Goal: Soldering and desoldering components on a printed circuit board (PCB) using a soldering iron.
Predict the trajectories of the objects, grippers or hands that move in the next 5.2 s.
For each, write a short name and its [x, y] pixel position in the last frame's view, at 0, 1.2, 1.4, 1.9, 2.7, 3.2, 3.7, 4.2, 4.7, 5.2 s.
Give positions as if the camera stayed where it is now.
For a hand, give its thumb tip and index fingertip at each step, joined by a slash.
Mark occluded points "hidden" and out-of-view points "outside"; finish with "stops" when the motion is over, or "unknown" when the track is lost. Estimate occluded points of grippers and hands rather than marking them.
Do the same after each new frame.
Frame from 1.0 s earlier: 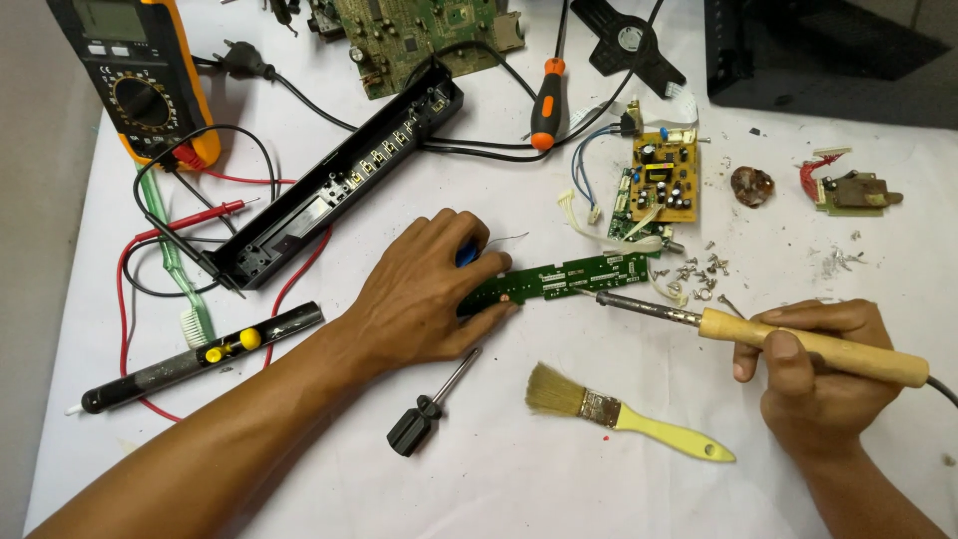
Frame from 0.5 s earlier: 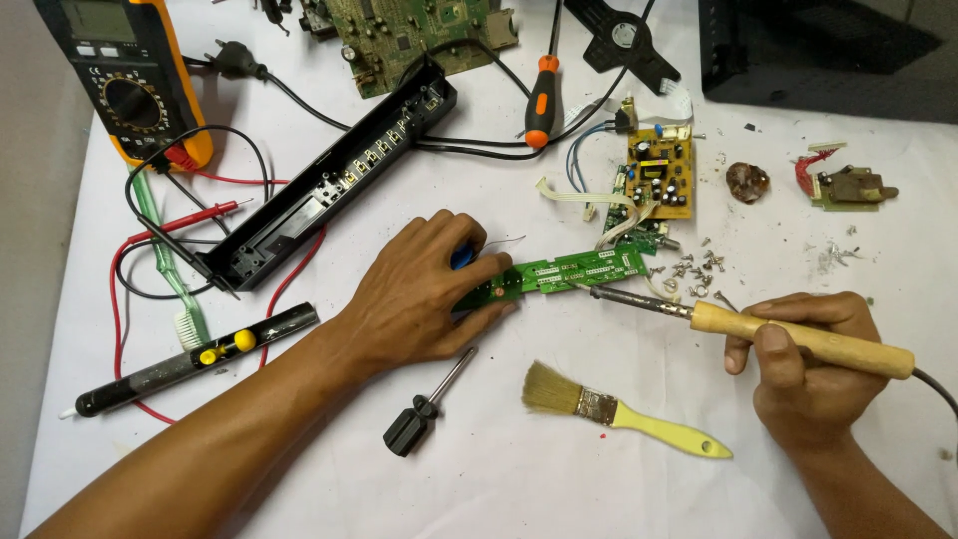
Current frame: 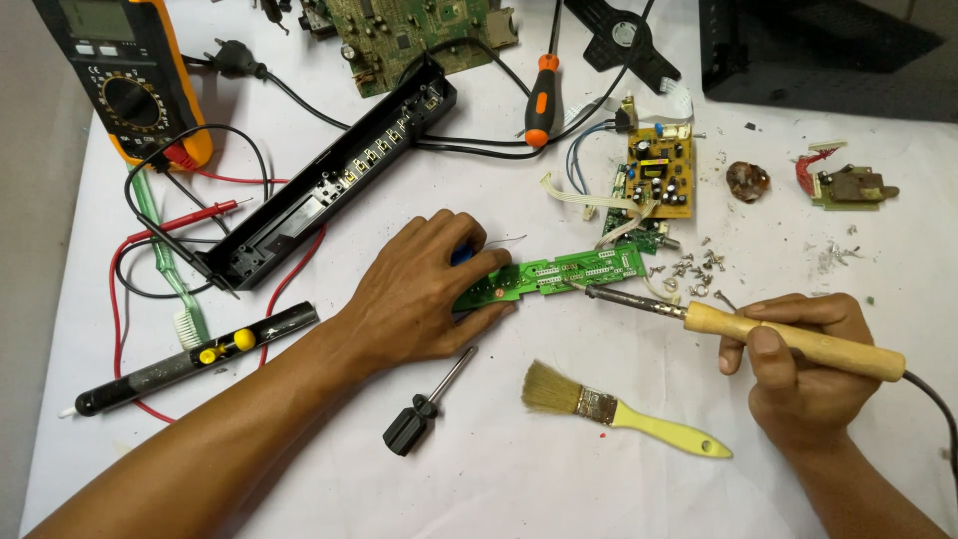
wooden-handled soldering iron: [738, 328] [733, 327] [735, 327] [737, 328] [735, 327] [739, 327] [739, 327] [741, 327] [817, 319] [849, 303]
right hand: [761, 323]/[772, 317] [755, 325]/[764, 317] [759, 323]/[766, 317] [760, 321]/[768, 317] [758, 324]/[765, 318] [761, 322]/[772, 316] [761, 322]/[771, 318] [767, 322]/[775, 317] [859, 321]/[854, 319] [900, 296]/[879, 302]

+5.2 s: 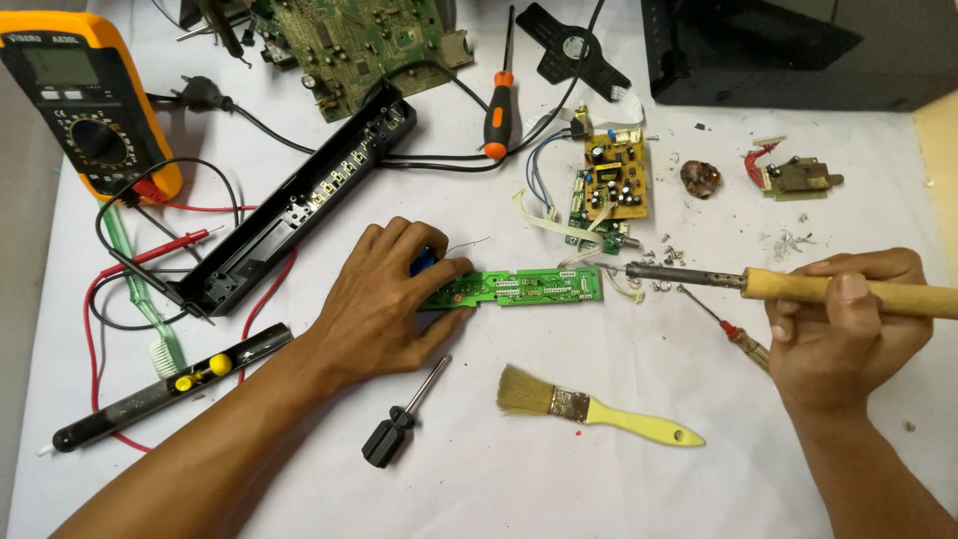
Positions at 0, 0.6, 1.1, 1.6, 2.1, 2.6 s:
wooden-handled soldering iron: [798, 287] [762, 290] [740, 294] stops
right hand: [841, 278]/[825, 285] [804, 270]/[793, 281] [770, 274]/[771, 284] stops

